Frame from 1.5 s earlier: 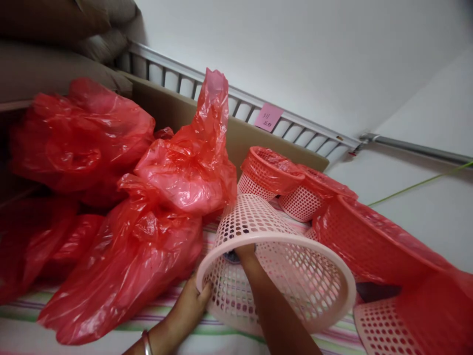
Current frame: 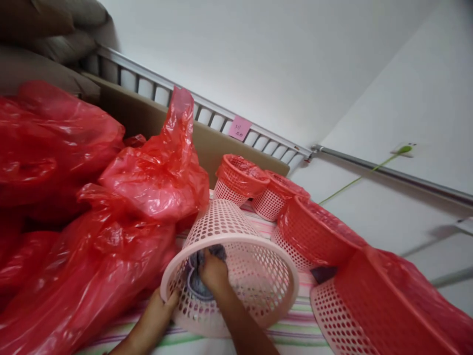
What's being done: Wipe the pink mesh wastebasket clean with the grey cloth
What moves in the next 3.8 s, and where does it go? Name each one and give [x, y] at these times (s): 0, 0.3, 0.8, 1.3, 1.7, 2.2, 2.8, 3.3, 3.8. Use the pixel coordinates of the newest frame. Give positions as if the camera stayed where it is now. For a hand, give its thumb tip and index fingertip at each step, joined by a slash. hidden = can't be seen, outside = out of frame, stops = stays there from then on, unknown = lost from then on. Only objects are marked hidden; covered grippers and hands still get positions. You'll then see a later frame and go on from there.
pink mesh wastebasket: [228, 268] [232, 273] [242, 279] [238, 271] [235, 278] [237, 276] [230, 268] [233, 274] [234, 264]
grey cloth: [201, 273] [193, 314] [202, 282] [198, 299] [192, 318] [201, 266] [194, 292] [195, 292] [203, 262]
left hand: [184, 284]/[187, 277] [186, 285]/[190, 276] [191, 299]/[197, 280] [185, 291]/[191, 278] [181, 289]/[186, 293] [181, 287]/[187, 285] [181, 284]/[186, 270] [178, 274]/[187, 266] [182, 281]/[189, 276]
right hand: [204, 263]/[205, 252] [203, 325]/[198, 302] [210, 260]/[208, 258] unknown

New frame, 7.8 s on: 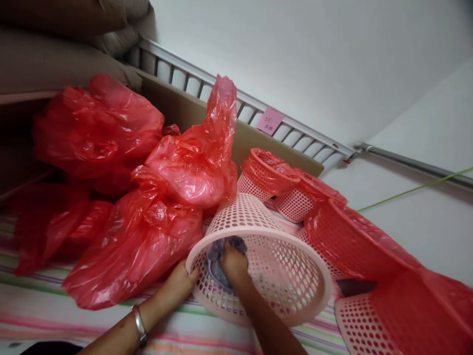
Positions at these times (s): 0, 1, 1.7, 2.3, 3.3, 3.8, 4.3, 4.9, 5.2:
grey cloth: [220, 258] hidden [208, 289] hidden [223, 244] [218, 261] [219, 261] [221, 247] [210, 291]

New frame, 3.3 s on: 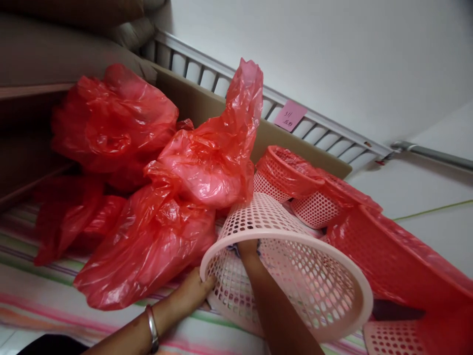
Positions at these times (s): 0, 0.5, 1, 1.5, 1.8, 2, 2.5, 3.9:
pink mesh wastebasket: [279, 268] [273, 273] [279, 281] [274, 273] [270, 278] [272, 279] [276, 271] [277, 269]
grey cloth: [235, 248] [230, 266] [231, 266] [233, 251] [222, 298] [219, 293] [232, 250] [232, 252]
left hand: [219, 275]/[223, 270] [214, 276]/[223, 264] [220, 284]/[224, 279] [211, 267]/[214, 270] [211, 269]/[215, 274] [212, 270]/[214, 275] [217, 276]/[217, 271] [216, 273]/[220, 267]
right hand: [240, 229]/[236, 222] [238, 261]/[235, 250] [241, 248]/[235, 241] [239, 241]/[237, 236] [230, 300]/[221, 287] [233, 287]/[229, 271] [237, 230]/[235, 224] [237, 235]/[235, 230]

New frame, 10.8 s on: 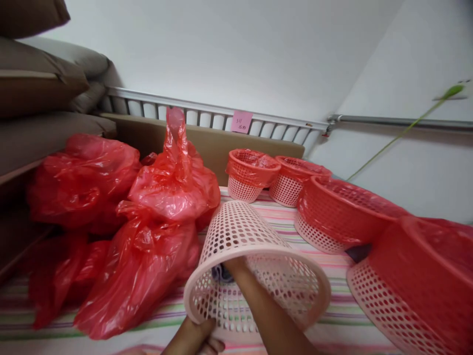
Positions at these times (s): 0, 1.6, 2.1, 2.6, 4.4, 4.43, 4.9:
pink mesh wastebasket: [250, 272] [248, 282] [248, 282] [244, 275] [249, 282] [248, 283] [242, 279]
grey cloth: [222, 273] [218, 290] [216, 303] [222, 265] [213, 330] [212, 331] [211, 305]
left hand: [218, 313]/[219, 314] [213, 320]/[209, 302] [211, 315]/[206, 295] [215, 313]/[205, 293] [205, 311]/[203, 289] [203, 310]/[201, 289] [203, 306]/[201, 289]
right hand: [224, 247]/[221, 241] [228, 269]/[225, 260] [226, 287]/[220, 275] [223, 235]/[222, 228] [228, 342]/[220, 315] [228, 343]/[220, 316] unknown

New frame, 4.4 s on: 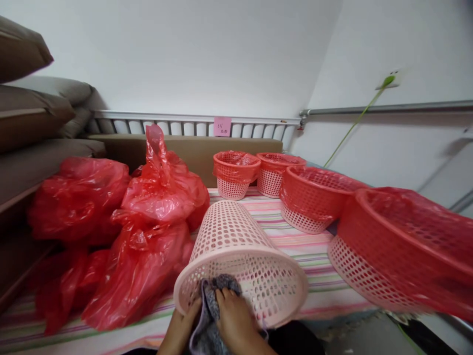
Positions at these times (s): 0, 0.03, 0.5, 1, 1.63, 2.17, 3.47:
grey cloth: [210, 314] [208, 315] [207, 293] [205, 274] [210, 293] [209, 269] [206, 272]

